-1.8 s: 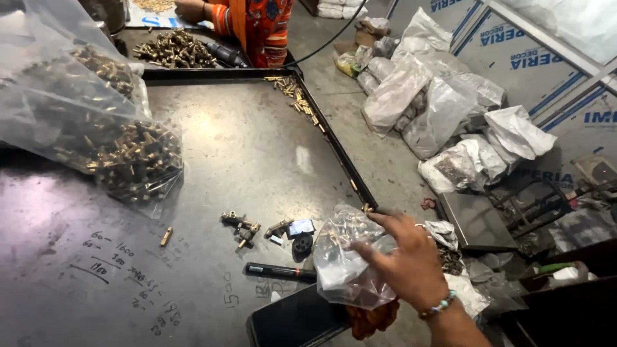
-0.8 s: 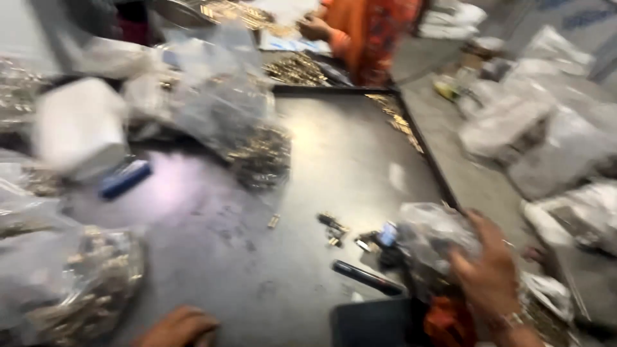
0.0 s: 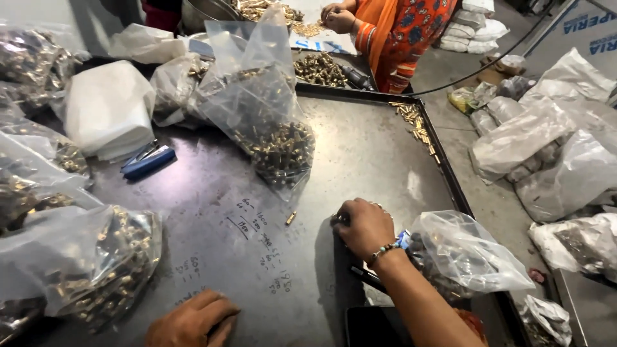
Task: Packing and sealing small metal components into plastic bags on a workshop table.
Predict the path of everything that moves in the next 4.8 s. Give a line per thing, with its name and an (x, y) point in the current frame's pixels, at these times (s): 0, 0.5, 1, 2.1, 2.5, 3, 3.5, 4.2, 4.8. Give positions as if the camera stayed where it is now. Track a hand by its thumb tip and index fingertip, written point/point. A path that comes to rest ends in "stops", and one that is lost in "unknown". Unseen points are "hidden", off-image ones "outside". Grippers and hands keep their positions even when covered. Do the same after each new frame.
handful of brass and black valve stems: (340, 220) (284, 303) (360, 243) (294, 276) (284, 288) (284, 294) (277, 297) (250, 271) (243, 282)
left hand: (234, 322)/(237, 303) (273, 323)/(276, 307) (358, 259)/(345, 249) (284, 284)/(279, 289) (272, 300)/(270, 297) (228, 273)/(240, 275) (261, 310)/(258, 303) (236, 267)/(244, 265) (238, 255)/(247, 269)
right hand: (337, 227)/(343, 214) (291, 308)/(295, 293) (399, 231)/(397, 220) (306, 277)/(299, 277) (294, 287)/(288, 289) (290, 282)/(284, 280) (283, 281)/(280, 279) (264, 265)/(264, 263) (243, 105)/(280, 52)

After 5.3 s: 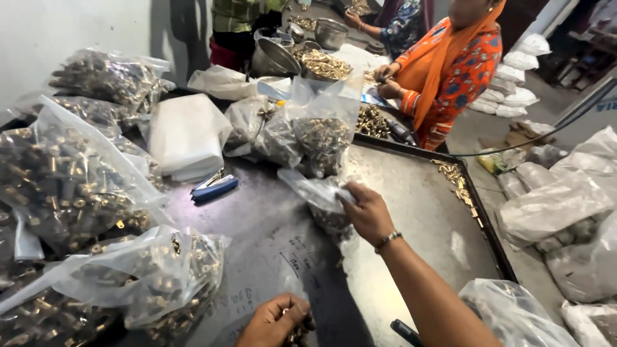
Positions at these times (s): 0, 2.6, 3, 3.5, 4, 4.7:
handful of brass and black valve stems: (299, 333) (374, 297) (376, 310) (379, 329) outside (166, 286)
clear plastic bag of brass valve stems: (323, 202) (345, 249) stops
clear plastic bag of brass valve stems: (178, 284) (178, 284) (178, 284) (178, 284) (178, 284) (175, 301)
left hand: (305, 305)/(308, 317) (329, 316)/(304, 264) (451, 278)/(526, 237) (447, 271)/(512, 230) (218, 295)/(204, 251) (122, 345)/(125, 284)
right hand: (340, 197)/(341, 191) (400, 283)/(385, 274) (382, 302)/(362, 284) (385, 309)/(370, 291) (390, 321)/(362, 291) (172, 263)/(148, 248)

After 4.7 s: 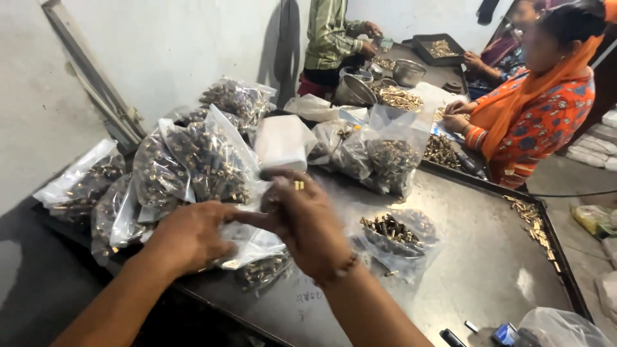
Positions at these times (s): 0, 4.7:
clear plastic bag of brass valve stems: (255, 253) (292, 241)
left hand: (236, 248)/(241, 214) (304, 259)/(303, 225)

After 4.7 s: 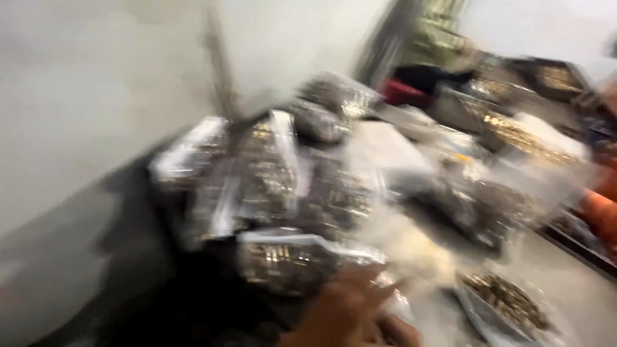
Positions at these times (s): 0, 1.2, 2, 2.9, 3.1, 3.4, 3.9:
clear plastic bag of brass valve stems: (506, 304) (506, 304) (506, 304) (446, 283) (433, 308) (419, 319) (450, 308)
clear plastic bag of brass valve stems: (386, 304) outside outside outside stops
left hand: (398, 331)/(401, 286) outside outside (414, 326)/(413, 324) outside (357, 342)/(362, 302) (394, 243)/(375, 236)

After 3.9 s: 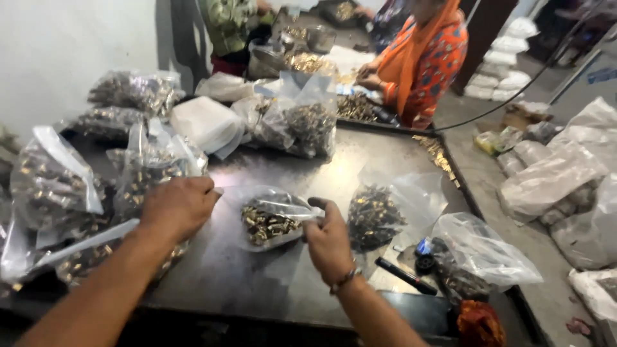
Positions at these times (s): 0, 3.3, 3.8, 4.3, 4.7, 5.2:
clear plastic bag of brass valve stems: (270, 218) (316, 303) (316, 303) (252, 319) (259, 317) (281, 304)
right hand: (307, 224)/(309, 203) (502, 282)/(504, 253) outside/(344, 310) (321, 328)/(310, 299) (329, 340)/(331, 332) (356, 283)/(366, 273)

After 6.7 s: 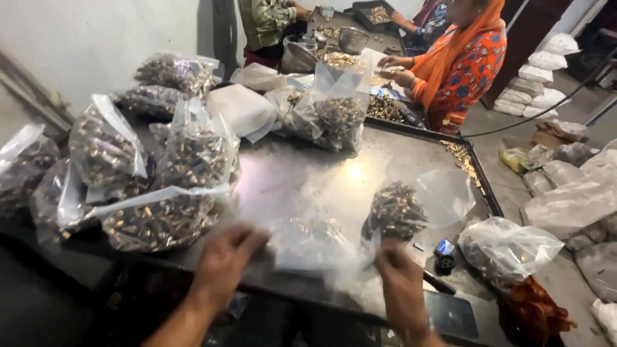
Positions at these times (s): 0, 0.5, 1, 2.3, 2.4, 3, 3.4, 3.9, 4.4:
clear plastic bag of brass valve stems: (313, 246) (314, 267) (311, 273) (311, 277) (310, 276) (302, 279) (306, 279) (314, 282) (306, 277)
left hand: (261, 227)/(265, 233) (260, 208)/(268, 210) (270, 212)/(267, 211) (276, 257)/(281, 242) (276, 255)/(275, 246) (279, 261)/(277, 261) (265, 241)/(270, 239) (295, 277)/(299, 262) (283, 273)/(284, 260)
right hand: (378, 249)/(374, 251) (403, 241)/(403, 246) (381, 255)/(373, 256) (371, 269)/(364, 250) (372, 270)/(367, 258) (324, 265)/(331, 258) (333, 254)/(341, 257) (337, 262)/(341, 262) (318, 272)/(320, 271)

